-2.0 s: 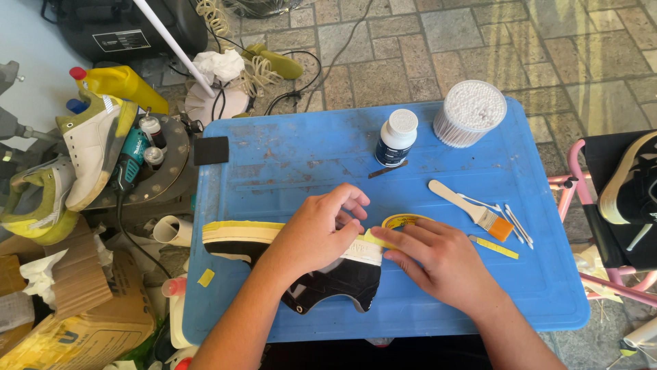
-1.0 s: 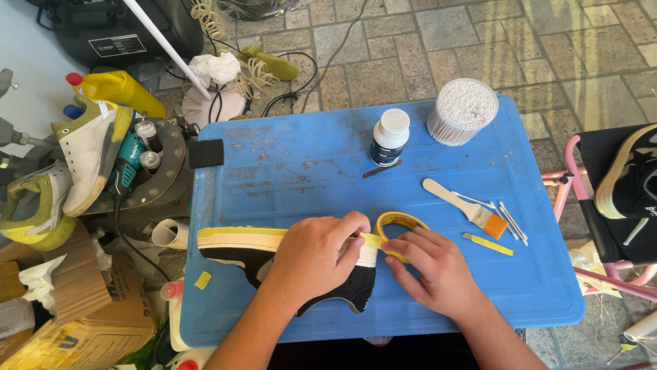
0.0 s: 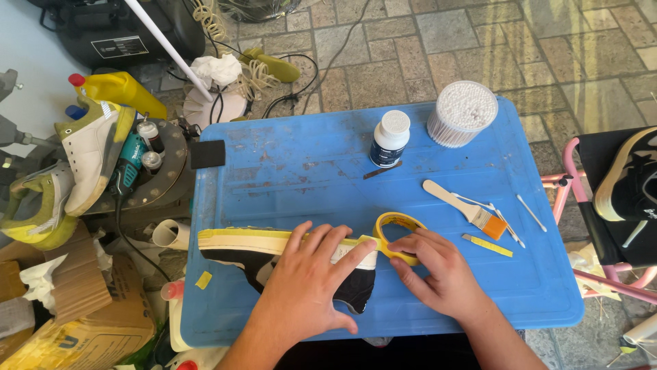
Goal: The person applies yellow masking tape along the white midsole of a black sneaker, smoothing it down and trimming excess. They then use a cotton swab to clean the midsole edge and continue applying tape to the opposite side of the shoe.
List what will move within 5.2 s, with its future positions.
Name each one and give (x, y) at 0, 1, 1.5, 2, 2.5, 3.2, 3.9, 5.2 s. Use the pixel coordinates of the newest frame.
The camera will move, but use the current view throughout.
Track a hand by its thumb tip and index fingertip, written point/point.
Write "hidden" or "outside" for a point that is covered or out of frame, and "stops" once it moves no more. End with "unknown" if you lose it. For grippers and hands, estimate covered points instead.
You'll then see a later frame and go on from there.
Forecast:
left hand: (353, 330)/(373, 239) (344, 288)/(353, 240) (343, 289)/(354, 242) (345, 288)/(353, 242) (345, 288)/(353, 240) (344, 287)/(353, 239) (343, 287)/(353, 240) (346, 281)/(346, 235)
right hand: (394, 264)/(397, 249) (382, 253)/(389, 240) (377, 247)/(391, 237) (374, 248)/(393, 240) (374, 247)/(394, 240) (374, 247)/(392, 239) (373, 247)/(393, 238) (366, 247)/(391, 233)

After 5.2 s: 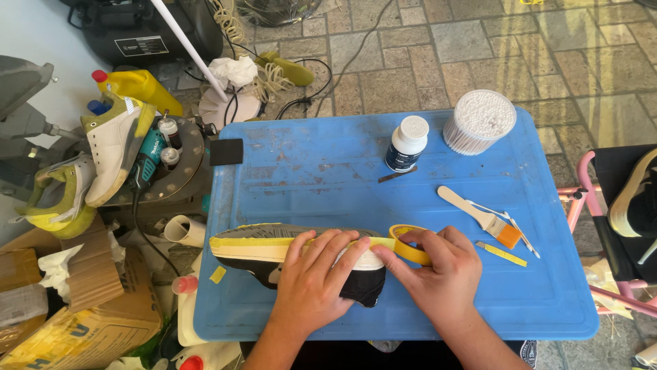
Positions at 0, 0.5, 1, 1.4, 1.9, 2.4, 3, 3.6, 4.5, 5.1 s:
right hand: (381, 249)/(407, 237) (409, 256)/(415, 246) (397, 253)/(418, 247) (394, 251)/(414, 245) (391, 248)/(413, 242) (390, 248)/(411, 242) (389, 248)/(411, 242) (388, 246)/(411, 242) (385, 248)/(409, 241) (388, 244)/(409, 232)

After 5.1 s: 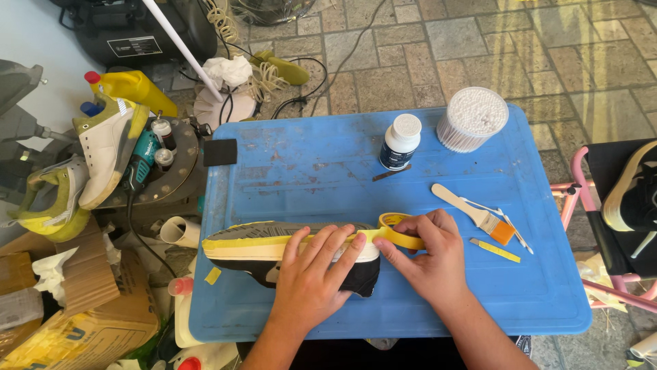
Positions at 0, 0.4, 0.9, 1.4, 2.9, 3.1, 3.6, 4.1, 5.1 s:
black sneaker with white midsole: (298, 257) (300, 258) (298, 259) (297, 262) (297, 268) (296, 271) (306, 278) (367, 339) outside
yellow masking tape roll: (403, 230) (403, 230) (403, 229) (402, 231) (403, 235) (403, 239) (406, 241) (464, 263) (462, 320)
left hand: (353, 278)/(363, 232) (362, 269)/(339, 211) (356, 244)/(352, 220) (375, 247)/(356, 237) (377, 263)/(357, 258) (378, 268)/(359, 252) (350, 304)/(386, 250) (391, 369)/(378, 280) outside/(387, 309)
right hand: (380, 243)/(400, 230) (384, 246)/(398, 231) (395, 246)/(399, 233) (402, 254)/(398, 237) (398, 266)/(398, 246) (398, 269)/(398, 248) (404, 268)/(401, 245) (474, 270)/(466, 236) (451, 307)/(457, 297)

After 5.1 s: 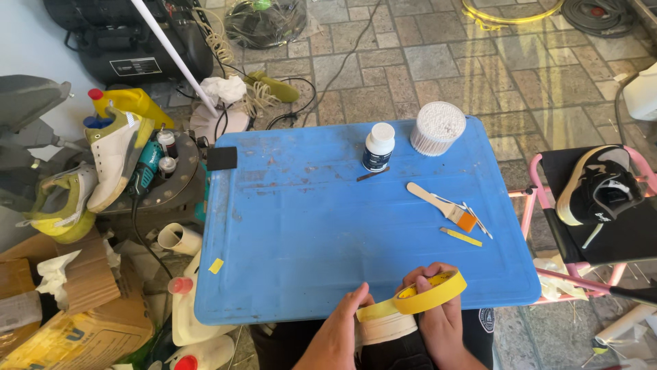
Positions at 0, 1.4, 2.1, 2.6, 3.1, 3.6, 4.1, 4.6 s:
black sneaker with white midsole: (388, 337) (372, 326) stops
yellow masking tape roll: (429, 292) (432, 304) (432, 303) stops
left hand: (386, 343)/(363, 281) (374, 301)/(371, 296) (375, 301)/(371, 296) (375, 299)/(372, 295) (376, 303)/(371, 298) (373, 307)/(371, 301) (361, 309)/(371, 297) (384, 304)/(374, 302)
right hand: (420, 281)/(425, 272) (435, 286)/(429, 284) (423, 289)/(430, 284) stops

